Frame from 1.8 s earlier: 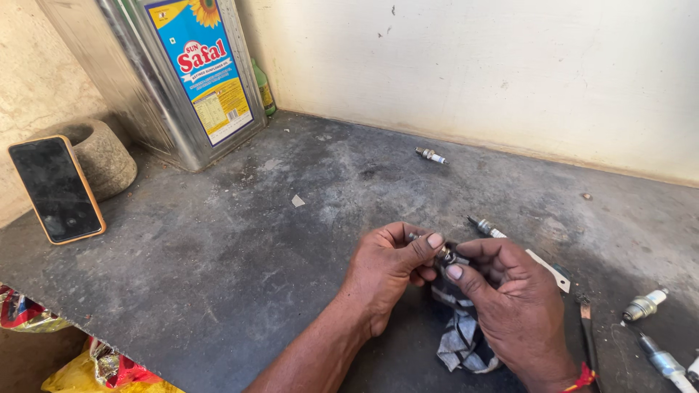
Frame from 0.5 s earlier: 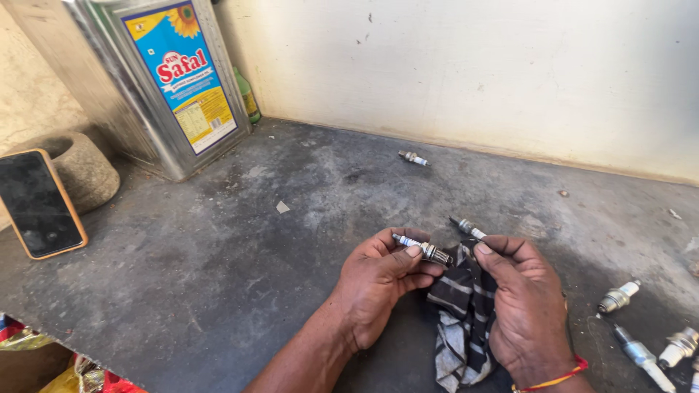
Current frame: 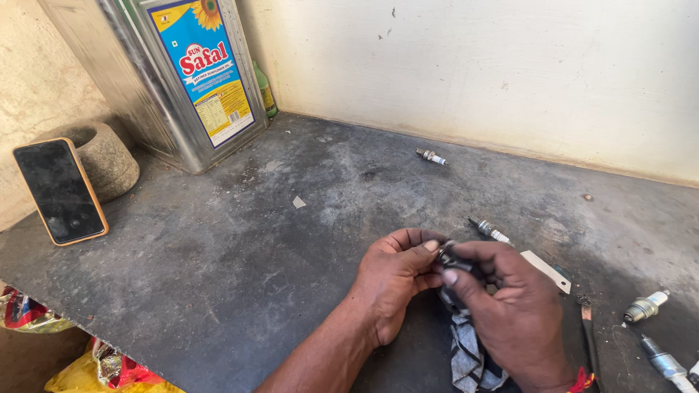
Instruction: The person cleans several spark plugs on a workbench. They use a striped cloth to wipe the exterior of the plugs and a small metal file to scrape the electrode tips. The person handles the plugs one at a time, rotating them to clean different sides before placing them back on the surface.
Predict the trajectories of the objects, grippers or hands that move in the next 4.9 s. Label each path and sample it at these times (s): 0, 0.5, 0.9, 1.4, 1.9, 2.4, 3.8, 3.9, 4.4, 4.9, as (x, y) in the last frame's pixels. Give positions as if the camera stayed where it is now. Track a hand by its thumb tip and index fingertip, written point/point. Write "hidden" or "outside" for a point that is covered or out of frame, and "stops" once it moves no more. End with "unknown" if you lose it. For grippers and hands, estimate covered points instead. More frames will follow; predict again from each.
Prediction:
white ceramic spark plug with blue markings: (442, 254) (446, 254) (430, 251) (452, 247) (465, 265) (490, 285) (442, 258) (441, 259) (471, 292) (449, 250)
black and grey striped cloth: (472, 341) (474, 322) (478, 325) (477, 321) (479, 327) (489, 343) (471, 341) (467, 342) (487, 351) (476, 327)
left hand: (432, 246)/(439, 241) (437, 245)/(446, 238) (435, 259)/(420, 214) (441, 262)/(455, 248) (464, 276)/(474, 264) (487, 299)/(496, 280) (452, 251)/(445, 262) (453, 252)/(446, 263) (485, 300)/(476, 295) (451, 253)/(454, 242)
right hand: (453, 274)/(457, 255) (492, 253)/(492, 248) (486, 256)/(490, 245) (497, 250)/(496, 240) (479, 262)/(483, 236) (526, 241)/(528, 231) (463, 261)/(459, 252) (464, 260)/(459, 253) (481, 266)/(471, 261) (485, 246)/(468, 239)

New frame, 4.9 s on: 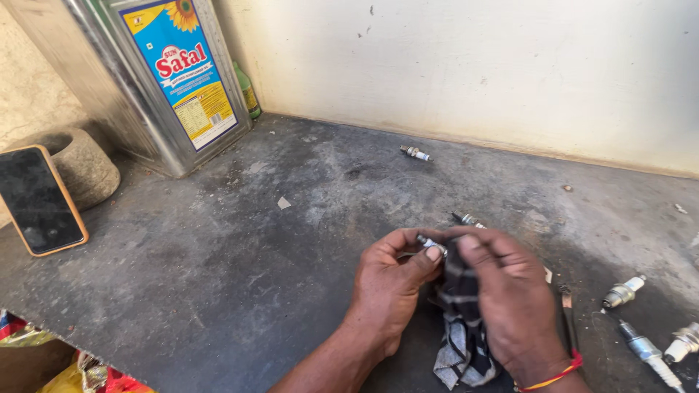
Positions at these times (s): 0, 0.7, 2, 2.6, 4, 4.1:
white ceramic spark plug with blue markings: (435, 246) (436, 247) (451, 256) (432, 255) (424, 250) (426, 247)
black and grey striped cloth: (463, 322) (460, 325) (464, 347) (456, 320) (447, 313) (444, 330)
left hand: (437, 249)/(440, 238) (425, 236)/(435, 228) (455, 266)/(455, 252) (417, 232)/(422, 231) (408, 231)/(420, 227) (409, 231)/(422, 226)
right hand: (470, 241)/(454, 235) (451, 257)/(437, 249) (446, 265)/(440, 251) (471, 242)/(458, 232) (454, 250)/(439, 245) (433, 267)/(432, 247)

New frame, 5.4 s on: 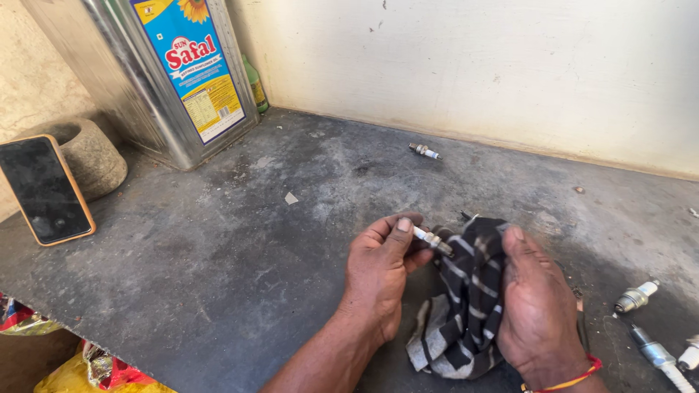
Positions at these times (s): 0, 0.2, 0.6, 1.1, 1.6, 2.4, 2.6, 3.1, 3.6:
white ceramic spark plug with blue markings: (429, 238) (429, 237) (426, 247) (449, 270) (426, 239) (438, 255) (429, 255) (439, 242) hidden
black and grey striped cloth: (463, 306) (451, 319) (452, 322) (467, 327) (463, 311) (449, 333) (444, 334) (445, 342) (456, 357)
left hand: (405, 221)/(421, 222) (408, 223)/(423, 226) (442, 244)/(438, 251) (471, 277)/(460, 271) (433, 246)/(430, 230) (452, 262)/(444, 253) (452, 254)/(444, 257) (460, 247)/(446, 264) (478, 257)/(460, 247)
right hand: (509, 235)/(486, 236) (456, 258)/(447, 246) (455, 271)/(462, 254) (471, 253)/(478, 247) (502, 240)/(489, 232) (466, 274)/(471, 259) (458, 274)/(464, 267) (468, 272)/(466, 253) (467, 265)/(469, 254)

